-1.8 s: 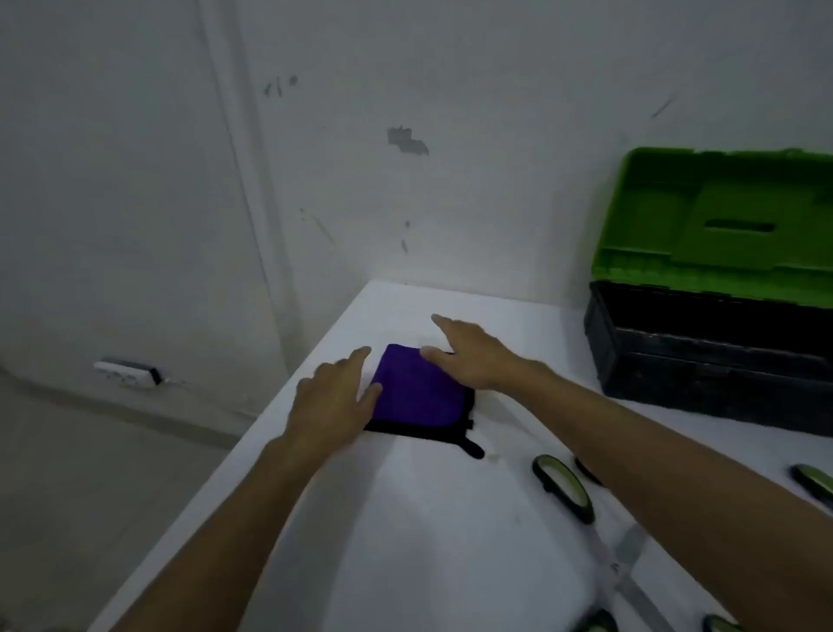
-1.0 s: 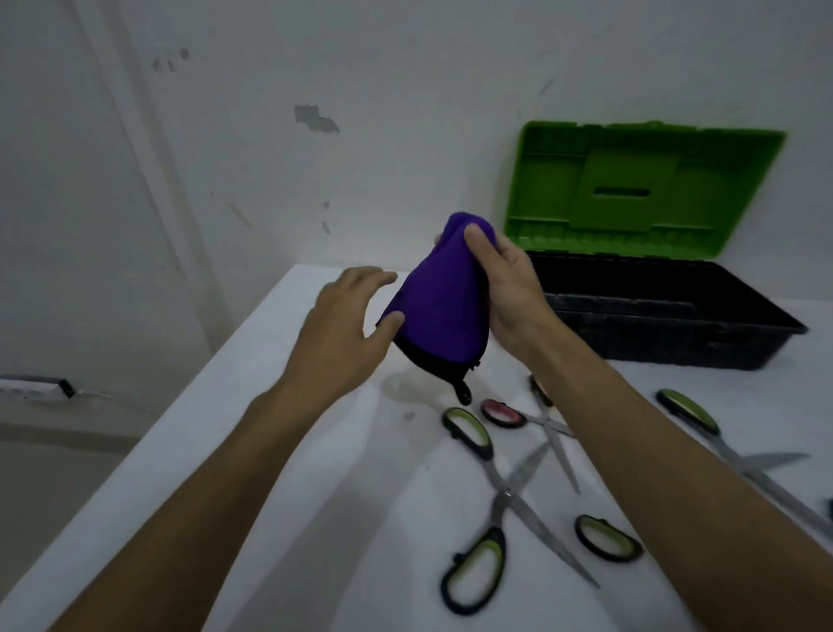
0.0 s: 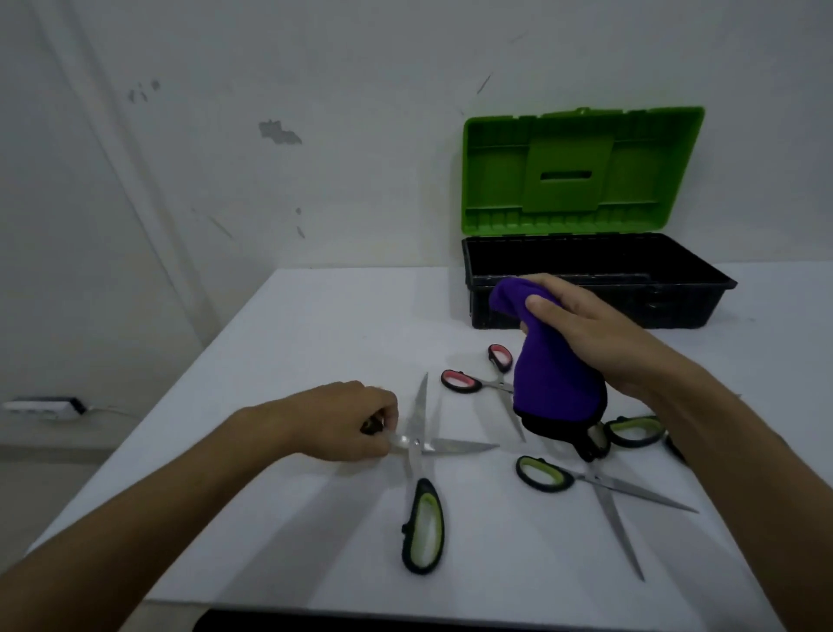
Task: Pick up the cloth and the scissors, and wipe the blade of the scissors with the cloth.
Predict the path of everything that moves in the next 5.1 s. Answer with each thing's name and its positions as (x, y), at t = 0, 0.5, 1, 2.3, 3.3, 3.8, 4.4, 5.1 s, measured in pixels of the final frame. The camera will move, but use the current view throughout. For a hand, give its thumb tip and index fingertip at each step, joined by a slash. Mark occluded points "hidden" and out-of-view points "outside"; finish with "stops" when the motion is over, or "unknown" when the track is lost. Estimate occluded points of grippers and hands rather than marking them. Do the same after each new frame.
purple cloth with black trim: (554, 367) (537, 348) (527, 354) (605, 234) (628, 214) (603, 243) (588, 274) (598, 281)
large green and black scissors: (416, 446) (442, 343) (505, 373) (533, 254) (519, 253) (518, 285) (536, 296) (532, 298)
left hand: (387, 438)/(390, 434) (436, 348)/(443, 372) (497, 369)/(497, 399) (534, 252)/(519, 284) (518, 252)/(496, 280) (521, 286)/(497, 310) (537, 292)/(515, 316) (534, 289)/(514, 317)
right hand: (527, 294)/(503, 285) (521, 316)/(499, 280) (523, 372)/(502, 340) (576, 212)/(570, 186) (617, 204)/(600, 170) (571, 239)/(552, 210) (547, 273)/(533, 250) (561, 288)/(540, 275)

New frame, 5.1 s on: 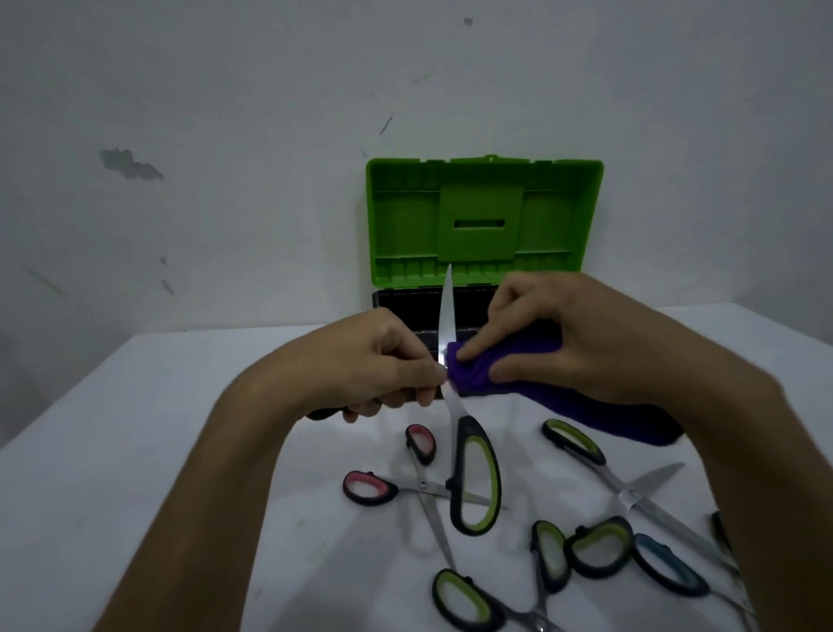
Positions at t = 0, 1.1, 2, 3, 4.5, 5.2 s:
purple cloth with black trim: (534, 365) (544, 332) (588, 297) (515, 328) (466, 449) (423, 485)
large green and black scissors: (449, 383) (449, 387) (391, 301) (445, 299) (404, 403) (376, 415)
left hand: (451, 367)/(427, 409) (454, 387)/(428, 428) (384, 291)/(377, 337) (427, 308)/(436, 314) (385, 410)/(391, 417) (356, 421)/(368, 425)
right hand: (485, 367)/(457, 350) (488, 289)/(464, 254) (558, 201)/(556, 153) (487, 276)/(468, 251) (461, 452)/(428, 409) (452, 494)/(417, 470)

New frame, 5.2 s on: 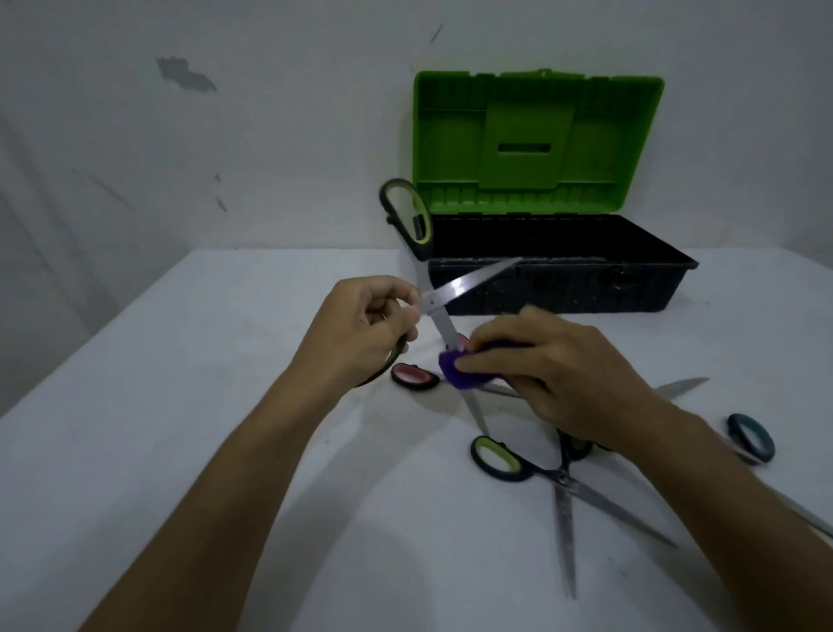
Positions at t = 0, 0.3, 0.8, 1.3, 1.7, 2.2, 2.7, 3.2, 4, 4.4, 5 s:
purple cloth with black trim: (469, 367) (464, 347) (463, 349) (474, 332) (523, 310) (527, 292) (518, 300) (512, 329) (504, 318) (566, 298) (550, 302)
large green and black scissors: (431, 302) (447, 316) (438, 311) (426, 308) (409, 283) (450, 314) (451, 321) (449, 317) (457, 323) (439, 301) (416, 274)
left hand: (412, 308)/(424, 309) (429, 322)/(437, 325) (423, 312)/(429, 317) (410, 312)/(418, 318) (397, 291)/(394, 298) (434, 321)/(440, 325) (436, 324)/(439, 333) (436, 320)/(438, 323) (450, 324)/(450, 336) (448, 340)/(420, 315) (413, 282)/(440, 304)
right hand: (493, 378)/(464, 354) (495, 348)/(466, 323) (475, 384)/(443, 356) (488, 351)/(455, 322) (537, 323)/(506, 298) (530, 301)/(508, 272) (526, 310)/(500, 293) (510, 332)/(477, 314) (509, 322)/(490, 295) (567, 277)/(563, 241) (551, 290)/(543, 249)

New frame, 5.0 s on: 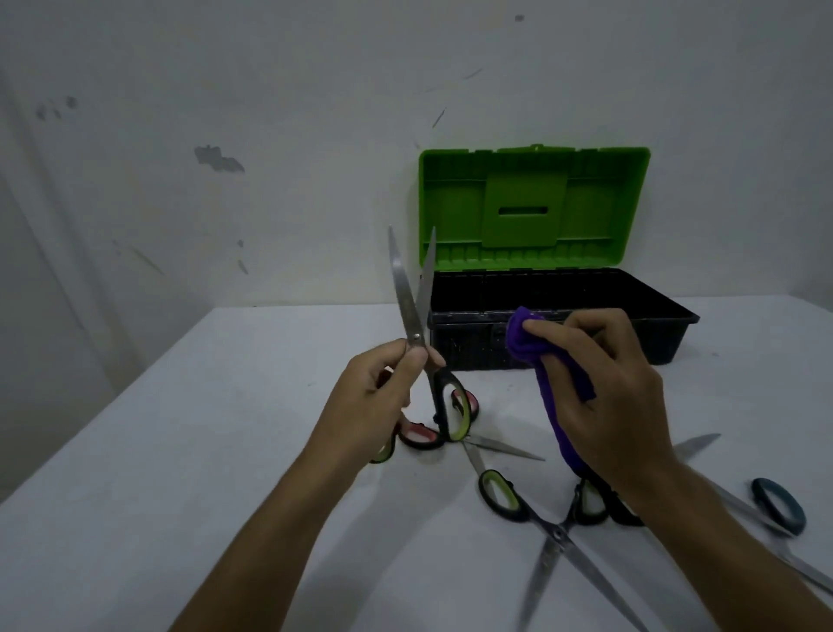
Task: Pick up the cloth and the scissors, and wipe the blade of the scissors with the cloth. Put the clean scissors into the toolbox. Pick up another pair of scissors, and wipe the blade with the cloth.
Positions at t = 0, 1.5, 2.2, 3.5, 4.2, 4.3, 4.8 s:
purple cloth with black trim: (547, 365) (471, 369) (553, 331) (599, 313) (568, 374) (563, 377) (542, 368)
large green and black scissors: (418, 340) (445, 399) (461, 351) (511, 297) (482, 316) stops
small red and black scissors: (465, 438) (465, 438) (465, 438) (465, 438) (453, 429) (445, 415) (411, 380)
left hand: (415, 347)/(442, 368) (469, 410)/(457, 418) (469, 384)/(462, 393) (503, 274)/(505, 273) (434, 428)/(440, 410) (427, 421)/(435, 408) (408, 395)/(406, 382)
right hand: (547, 353)/(537, 316) (481, 386)/(453, 352) (549, 275)/(530, 252) (571, 260)/(576, 249) (546, 360)/(547, 303) (544, 358)/(534, 304) (537, 373)/(526, 313)

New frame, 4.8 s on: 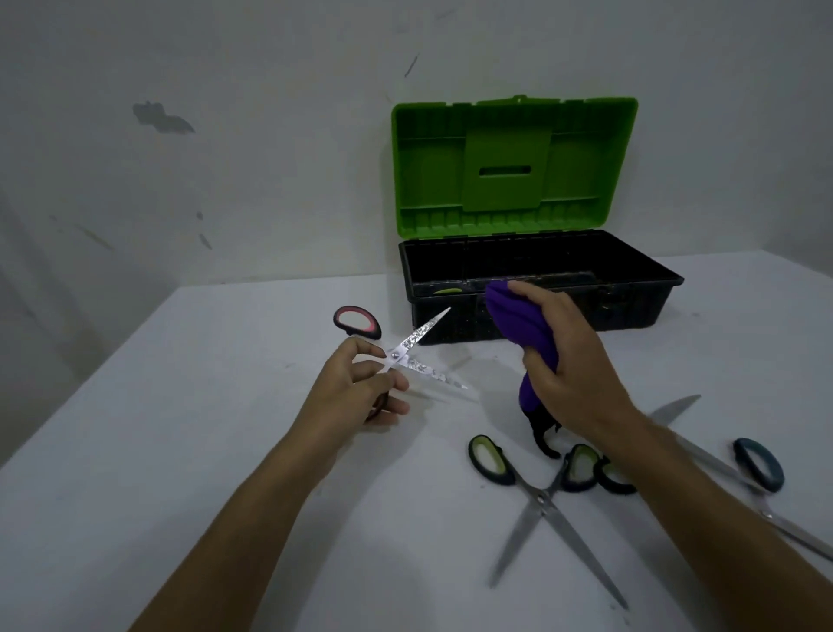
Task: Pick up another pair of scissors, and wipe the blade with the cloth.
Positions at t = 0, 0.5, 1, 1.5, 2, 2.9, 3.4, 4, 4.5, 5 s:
purple cloth with black trim: (528, 341) (451, 350) (489, 328) (504, 326) (507, 327) (448, 383) (466, 375) (474, 356) (501, 337) (519, 331)
small red and black scissors: (393, 360) (417, 374) (411, 376) (400, 372) (404, 379) (378, 355) (355, 347) (371, 349) (367, 341) (402, 360)
left hand: (391, 374)/(388, 361) (413, 368)/(413, 375) (403, 372)/(398, 381) (391, 364)/(387, 371) (399, 371)/(393, 380) (356, 363)/(372, 360) (338, 355)/(351, 350) (359, 366)/(367, 352) (359, 355)/(365, 351) (389, 369)/(391, 378)
right hand: (523, 346)/(512, 284) (461, 382)/(442, 337) (491, 345)/(480, 320) (501, 341)/(490, 309) (502, 344)/(496, 317) (457, 408)/(439, 380) (474, 394)/(461, 351) (472, 373)/(472, 329) (498, 351)/(502, 310) (516, 340)/(522, 293)

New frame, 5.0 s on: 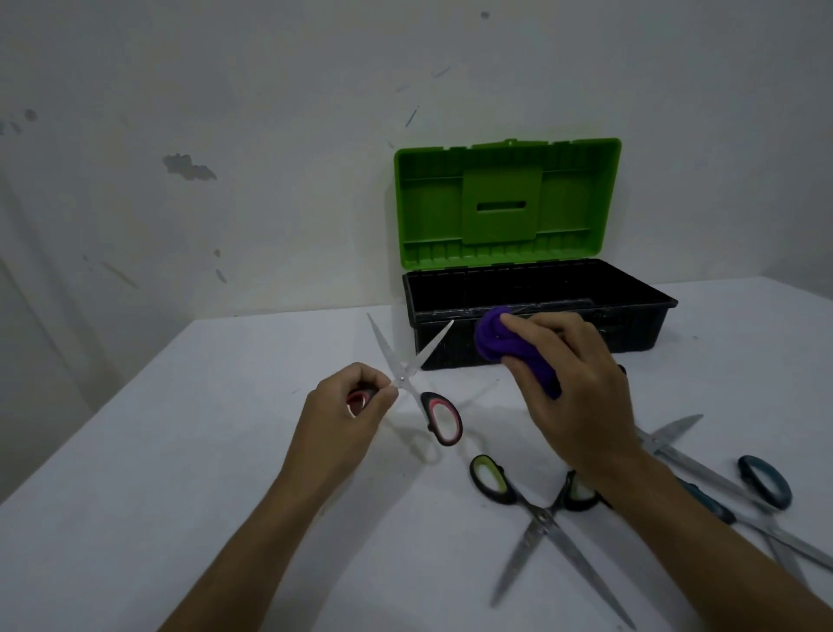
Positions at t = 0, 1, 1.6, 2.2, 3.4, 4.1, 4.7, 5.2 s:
purple cloth with black trim: (513, 347) (448, 392) (476, 376) (483, 365) (459, 371) (465, 385) (466, 376) (479, 361)
small red and black scissors: (402, 378) (424, 414) (431, 404) (424, 399) (430, 397) (435, 412) (417, 375) (410, 374)
left hand: (390, 388)/(392, 396) (417, 403)/(418, 416) (421, 407)/(422, 420) (413, 403)/(416, 415) (415, 400)/(418, 412) (419, 402)/(423, 417) (413, 391)/(419, 400) (440, 408)/(406, 390)
right hand: (510, 355)/(514, 312) (452, 416)/(443, 373) (459, 389)/(464, 364) (472, 380)/(472, 351) (461, 389)/(455, 354) (457, 397)/(446, 370) (457, 387)/(451, 354) (476, 373)/(468, 339)

